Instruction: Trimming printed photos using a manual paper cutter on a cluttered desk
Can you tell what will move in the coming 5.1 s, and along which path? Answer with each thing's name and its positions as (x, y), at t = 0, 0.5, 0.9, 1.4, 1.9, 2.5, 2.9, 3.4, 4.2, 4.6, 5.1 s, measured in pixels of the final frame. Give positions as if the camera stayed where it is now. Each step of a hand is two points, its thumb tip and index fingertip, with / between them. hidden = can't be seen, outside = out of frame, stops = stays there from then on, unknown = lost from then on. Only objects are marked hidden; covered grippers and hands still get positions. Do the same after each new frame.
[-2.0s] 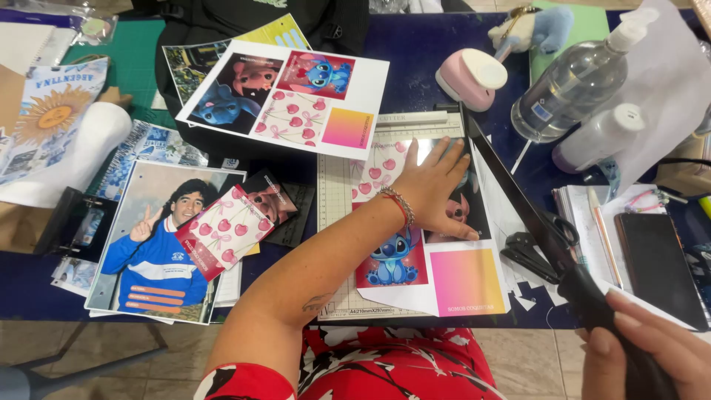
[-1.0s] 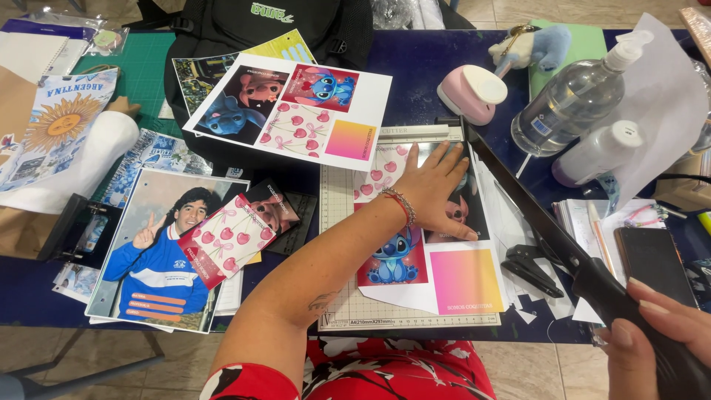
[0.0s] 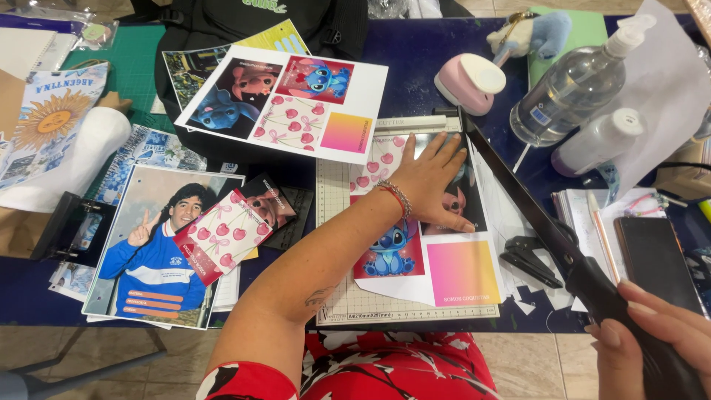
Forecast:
black paper cutter blade arm: (571, 260) (571, 264) (573, 265) (574, 265) (576, 266) (575, 266) (574, 265) (573, 267) (573, 267) (535, 273) (524, 281)
right hand: (613, 320)/(635, 316) (611, 324)/(632, 318) (605, 319)/(631, 316) (601, 322)/(630, 316) (601, 320)/(632, 319) (600, 323)/(628, 319) (598, 319)/(629, 320) (598, 322)/(627, 318) (596, 321)/(627, 321) (565, 352)/(583, 349) (544, 360)/(562, 363)

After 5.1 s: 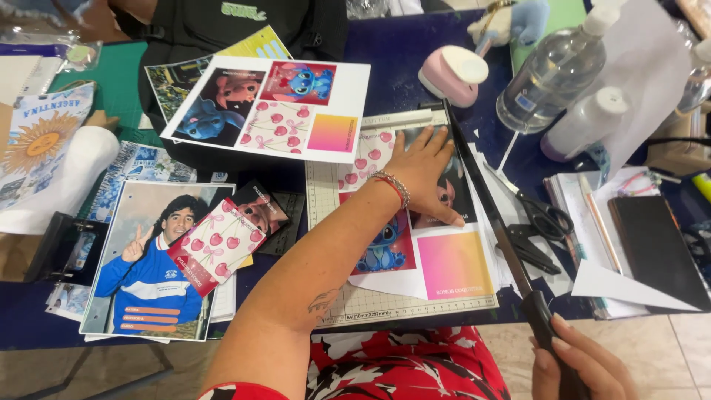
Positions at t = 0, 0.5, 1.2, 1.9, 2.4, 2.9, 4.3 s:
black paper cutter blade arm: (518, 267) (538, 262) (530, 263) (517, 262) (511, 265) (500, 263) (534, 285)
printed photo sheet with Stitch and cherries: (414, 214) (414, 213) (413, 213) (414, 213) (415, 213) (414, 212) (412, 231)
left hand: (461, 226)/(452, 142) (463, 225)/(452, 141) (462, 224)/(452, 141) (462, 225)/(452, 142) (463, 226)/(452, 141) (463, 226)/(452, 142) (432, 205)/(422, 162)
right hand: (543, 345)/(561, 348) (572, 318)/(584, 321) (560, 327)/(578, 327) (547, 341)/(564, 343) (532, 349)/(551, 345) (516, 352)/(531, 349) (557, 337)/(570, 333)

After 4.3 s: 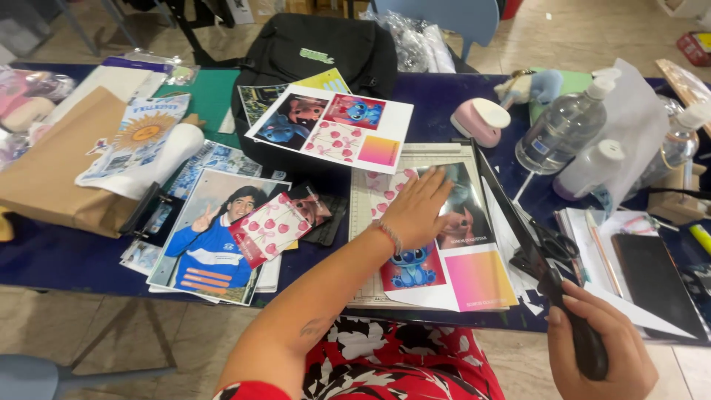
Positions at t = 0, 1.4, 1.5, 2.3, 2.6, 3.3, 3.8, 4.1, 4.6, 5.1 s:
black paper cutter blade arm: (539, 264) (562, 237) (561, 235) (552, 230) (547, 244) (541, 256) stops
printed photo sheet with Stitch and cherries: (438, 236) (493, 235) (494, 234) (494, 235) (495, 234) (499, 232) stops
left hand: (458, 214)/(451, 180) (483, 255)/(468, 199) (487, 254)/(472, 194) (489, 249)/(477, 189) stops
right hand: (555, 306)/(565, 302) (578, 296)/(610, 266) (577, 295)/(610, 266) (563, 259)/(602, 195) (607, 284)/(609, 257) (592, 326)/(581, 299) (580, 353)/(575, 306) (578, 348)/(572, 305) (560, 300)/(555, 268) (586, 320)/(565, 303)

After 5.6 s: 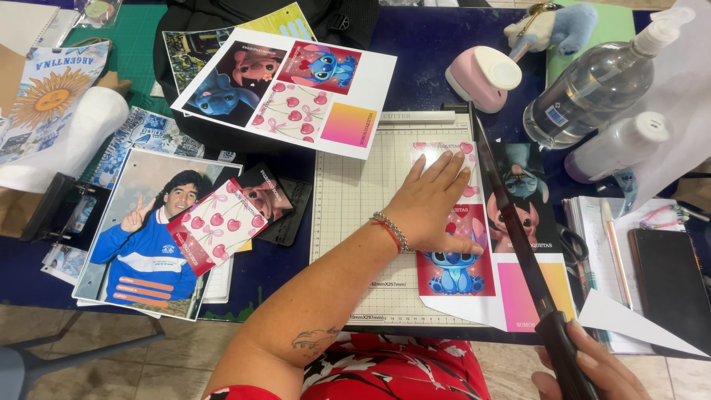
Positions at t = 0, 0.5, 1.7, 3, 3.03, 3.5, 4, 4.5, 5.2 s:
black paper cutter blade arm: (530, 267) (527, 268) (509, 272) (501, 269) (501, 269) (498, 265) (498, 269) (498, 270) (550, 284)
printed photo sheet with Stitch and cherries: (491, 231) (491, 231) (490, 231) (487, 231) (487, 231) (456, 228) stops
right hand: (548, 381)/(570, 342) (529, 377)/(568, 350) (500, 372)/(538, 354) (496, 366)/(535, 361) (495, 366)/(534, 361) (492, 362)/(529, 363) (492, 363)/(524, 364) (488, 367)/(522, 365) (564, 355)/(602, 335)

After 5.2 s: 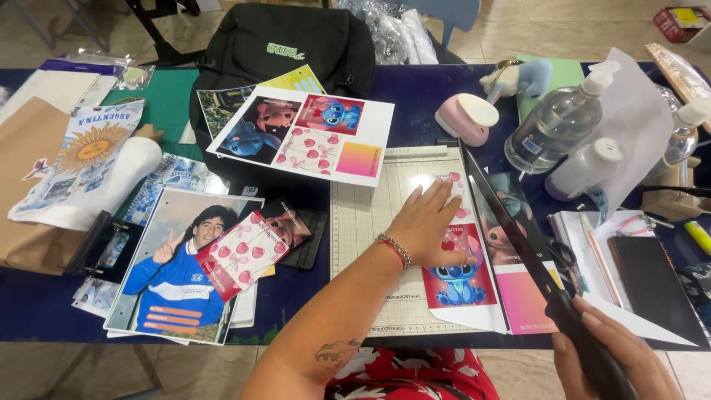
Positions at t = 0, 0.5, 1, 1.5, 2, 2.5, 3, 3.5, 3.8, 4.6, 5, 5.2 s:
black paper cutter blade arm: (539, 276) (544, 260) (538, 257) (540, 261) (536, 261) (525, 258) (525, 263) (523, 260) (516, 258) (511, 262) stops
printed photo sheet with Stitch and cherries: (453, 249) (456, 248) (457, 245) (450, 259) (481, 207) (478, 199) (452, 232) (412, 223) (414, 219) stops
left hand: (476, 264)/(460, 199) (479, 260)/(465, 196) (481, 260)/(464, 195) (436, 252)/(440, 234) (465, 217)/(457, 188) (465, 211)/(458, 183) (426, 248)/(421, 217) (475, 235)/(469, 199) (472, 226)/(466, 194) stops
right hand: (558, 335)/(585, 312) (572, 318)/(597, 294) (571, 320)/(595, 302) (571, 317)/(594, 300) (566, 323)/(587, 304) (553, 330)/(585, 321) (543, 326)/(586, 315) (546, 323)/(568, 315) (540, 327)/(563, 325) (535, 333)/(555, 331) stops

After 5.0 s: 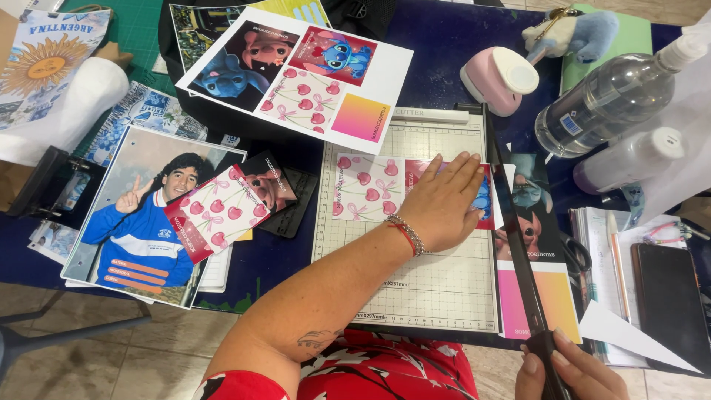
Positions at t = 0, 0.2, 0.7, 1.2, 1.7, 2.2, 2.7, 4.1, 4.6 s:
black paper cutter blade arm: (523, 264) (523, 265) (523, 264) (522, 265) (522, 267) (519, 267) (518, 268) (550, 279) (541, 266)
printed photo sheet with Stitch and cherries: (419, 191) (419, 192) (419, 191) (418, 192) (418, 191) (418, 192) (415, 191) (439, 193) (494, 192)
left hand: (484, 211)/(483, 169) (485, 211)/(484, 170) (488, 213)/(484, 170) (489, 213)/(484, 170) (488, 213)/(484, 170) (489, 216)/(484, 170) (491, 221)/(484, 170) (434, 224)/(440, 188) (482, 211)/(482, 181)
right hand: (535, 351)/(558, 352) (535, 352)/(559, 353) (531, 355)/(563, 357) (531, 356)/(562, 355) (527, 355)/(562, 359) (524, 354)/(554, 363) (518, 355)/(549, 361) (564, 345)/(588, 350) (558, 341)/(579, 344)

